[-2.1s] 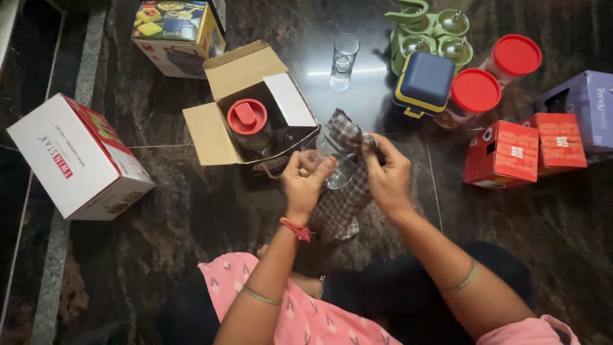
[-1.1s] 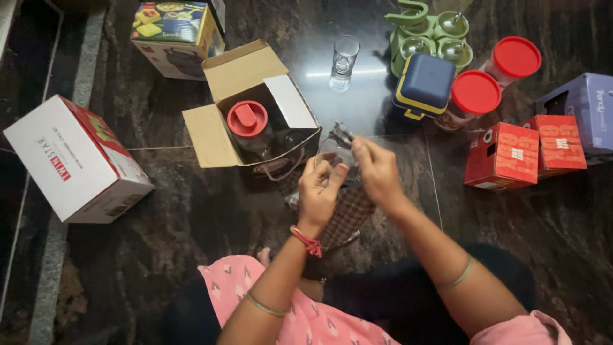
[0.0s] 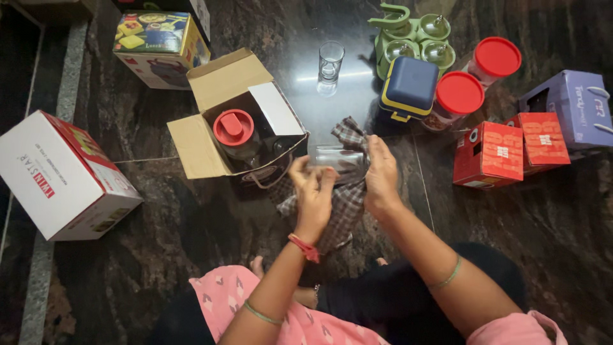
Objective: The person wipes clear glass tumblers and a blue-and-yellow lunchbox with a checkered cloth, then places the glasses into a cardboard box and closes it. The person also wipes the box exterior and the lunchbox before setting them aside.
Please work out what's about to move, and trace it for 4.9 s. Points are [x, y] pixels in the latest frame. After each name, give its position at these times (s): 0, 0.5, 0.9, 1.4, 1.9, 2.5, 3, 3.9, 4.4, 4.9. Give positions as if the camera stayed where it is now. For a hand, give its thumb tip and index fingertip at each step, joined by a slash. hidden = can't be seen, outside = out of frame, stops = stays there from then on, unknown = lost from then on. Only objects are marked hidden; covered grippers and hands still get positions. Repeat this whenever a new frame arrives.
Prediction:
clear glass tumbler: [339, 164] [341, 174] [335, 171] [320, 173] [320, 175] [318, 174] [319, 175] [322, 177] [326, 171] [321, 166]
checkered cloth: [343, 199] [344, 205] [343, 203] [321, 209] [333, 215] [323, 221] [330, 219] [329, 213] [340, 201] [330, 212]
left hand: [331, 170]/[331, 170] [336, 177]/[345, 178] [335, 178]/[341, 177] [299, 163]/[317, 166] [329, 180]/[332, 185] [304, 165]/[318, 170] [331, 173]/[341, 188] [297, 166]/[314, 167] [302, 169]/[329, 172] [314, 167]/[325, 167]
right hand: [376, 137]/[359, 137] [371, 134]/[351, 140] [367, 135]/[370, 125] [317, 190]/[309, 162] [336, 201]/[322, 156] [316, 184]/[312, 157] [337, 202]/[327, 162] [320, 198]/[313, 161] [362, 144]/[336, 147] [336, 163]/[334, 152]

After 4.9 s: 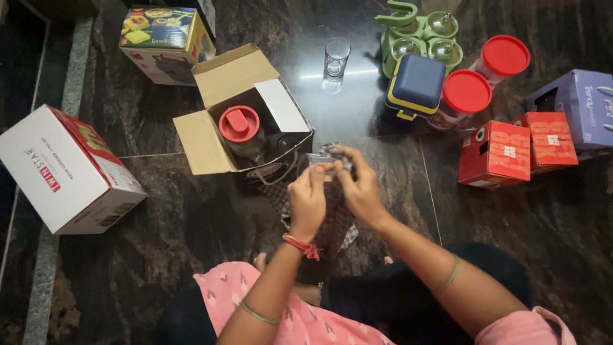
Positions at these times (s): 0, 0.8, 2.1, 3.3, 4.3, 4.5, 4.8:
clear glass tumbler: [325, 167] [327, 174] [323, 168] [322, 174] [330, 177] [327, 177] [331, 181]
checkered cloth: [333, 213] [335, 209] [333, 217] [333, 223] [332, 195] [330, 218] [326, 222]
left hand: [318, 167]/[329, 167] [310, 163]/[323, 167] [315, 170]/[320, 159] [353, 192]/[318, 156] [333, 183]/[319, 159] [322, 182]/[316, 160] [332, 202]/[312, 149]
right hand: [340, 163]/[338, 153] [340, 166]/[339, 146] [325, 195]/[339, 144] [355, 160]/[336, 158] [327, 175]/[345, 161] [315, 197]/[328, 167] [336, 209]/[326, 178]

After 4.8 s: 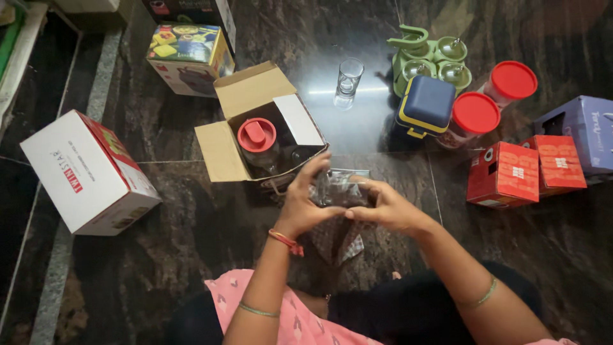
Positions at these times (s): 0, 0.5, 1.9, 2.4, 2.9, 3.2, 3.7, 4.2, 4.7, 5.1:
clear glass tumbler: [343, 189] [344, 189] [353, 178] [345, 184] [345, 188] [344, 184] [338, 190] [341, 177] [336, 188] [333, 183]
checkered cloth: [337, 228] [335, 233] [338, 226] [341, 226] [331, 236] [339, 231] [327, 240] [332, 225] [331, 233] [330, 231]
left hand: [344, 209]/[327, 157] [318, 177]/[329, 169] [332, 177]/[332, 159] [328, 175]/[327, 163] [327, 167]/[332, 164] [337, 182]/[334, 161] [322, 171]/[327, 171] [320, 167]/[321, 152] [323, 176]/[326, 170] [300, 166]/[324, 167]
right hand: [348, 216]/[337, 186] [342, 231]/[331, 192] [354, 216]/[333, 189] [349, 221]/[327, 196] [340, 218]/[327, 183] [348, 221]/[329, 185] [336, 222]/[324, 189] [348, 213]/[323, 195] [341, 223]/[323, 182] [345, 207]/[328, 194]

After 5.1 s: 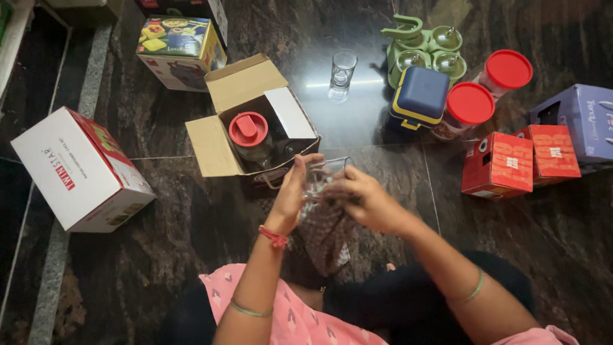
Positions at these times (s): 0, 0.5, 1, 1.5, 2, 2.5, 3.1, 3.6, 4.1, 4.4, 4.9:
clear glass tumbler: [328, 178] [325, 178] [330, 177] [331, 190] [327, 189] [331, 185] [303, 177] [312, 192] [332, 201] [352, 173] [327, 154]
checkered cloth: [326, 226] [341, 222] [325, 220] [316, 237] [314, 238] [317, 235] [338, 207] [328, 215] [315, 206] stops
left hand: [295, 162]/[319, 163] [304, 171]/[310, 163] [308, 168]/[314, 163] [307, 169]/[318, 171] [300, 166]/[317, 171] [308, 169]/[316, 166] [275, 163]/[293, 160] [292, 166]/[311, 166] [291, 164]/[334, 167] [302, 160]/[304, 163] [318, 184]/[308, 150]
right hand: [340, 202]/[323, 190] [348, 207]/[329, 178] [347, 168]/[345, 164] [331, 232]/[314, 192] [328, 215]/[330, 179] [327, 220]/[314, 191] [369, 158]/[373, 150] [344, 185]/[339, 163] [329, 221]/[321, 173] [348, 207]/[342, 162] [340, 174]/[325, 145]

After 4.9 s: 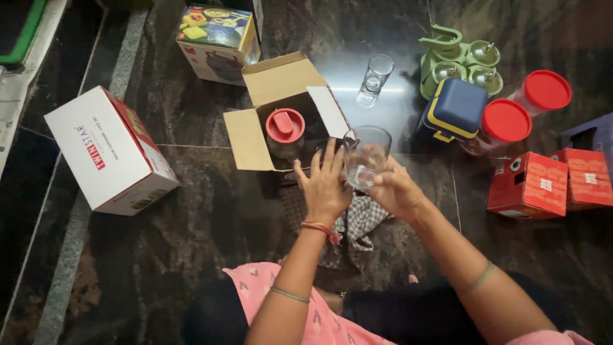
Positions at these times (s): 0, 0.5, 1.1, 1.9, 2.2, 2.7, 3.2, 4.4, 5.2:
clear glass tumbler: [365, 157] [325, 131] [329, 102] [325, 108] [319, 111] [317, 115] [317, 119] [324, 110] [323, 112]
left hand: [345, 185]/[340, 150] [356, 185]/[350, 147] [357, 192]/[359, 154] [334, 178]/[311, 157] [345, 189]/[315, 160] [345, 189]/[314, 158] [346, 188]/[315, 158] [347, 183]/[318, 152] [384, 189]/[383, 163]
right hand: [378, 178]/[361, 147] [351, 126]/[325, 132] [333, 122]/[344, 91] [331, 130]/[324, 94] [328, 125]/[312, 96] [324, 129]/[308, 96] [326, 122]/[312, 99] [334, 119]/[321, 100] [389, 128]/[390, 124]

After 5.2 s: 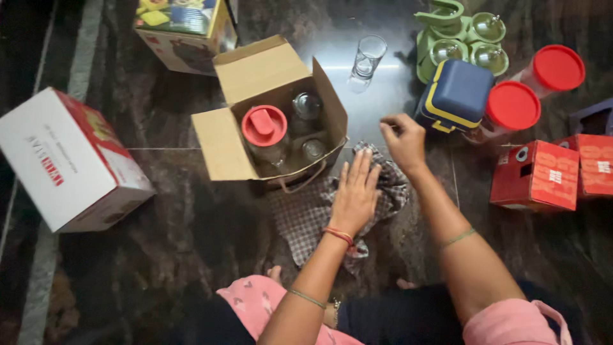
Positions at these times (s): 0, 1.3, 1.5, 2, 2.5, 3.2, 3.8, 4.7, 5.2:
clear glass tumbler: [368, 58] [373, 79] [392, 102] [393, 197] [370, 216] [360, 192] [392, 205] [395, 213] [393, 215]
checkered cloth: [330, 209] [330, 209] [330, 209] [330, 209] [335, 210] [355, 183] [355, 224] [352, 233] [353, 235]
left hand: [380, 192]/[377, 165] [382, 148]/[363, 116] [380, 153]/[353, 125] [398, 205]/[372, 154] [372, 208]/[353, 174] [343, 180]/[347, 186] [392, 206]/[373, 215] [386, 201]/[393, 205] [391, 211]/[390, 209]
right hand: [382, 123]/[384, 119] [370, 96]/[381, 90] [388, 122]/[399, 114] [401, 202]/[396, 190] [388, 190]/[396, 170] [368, 220]/[375, 188] [383, 228]/[390, 162] [385, 232]/[384, 177] [388, 233]/[385, 177]

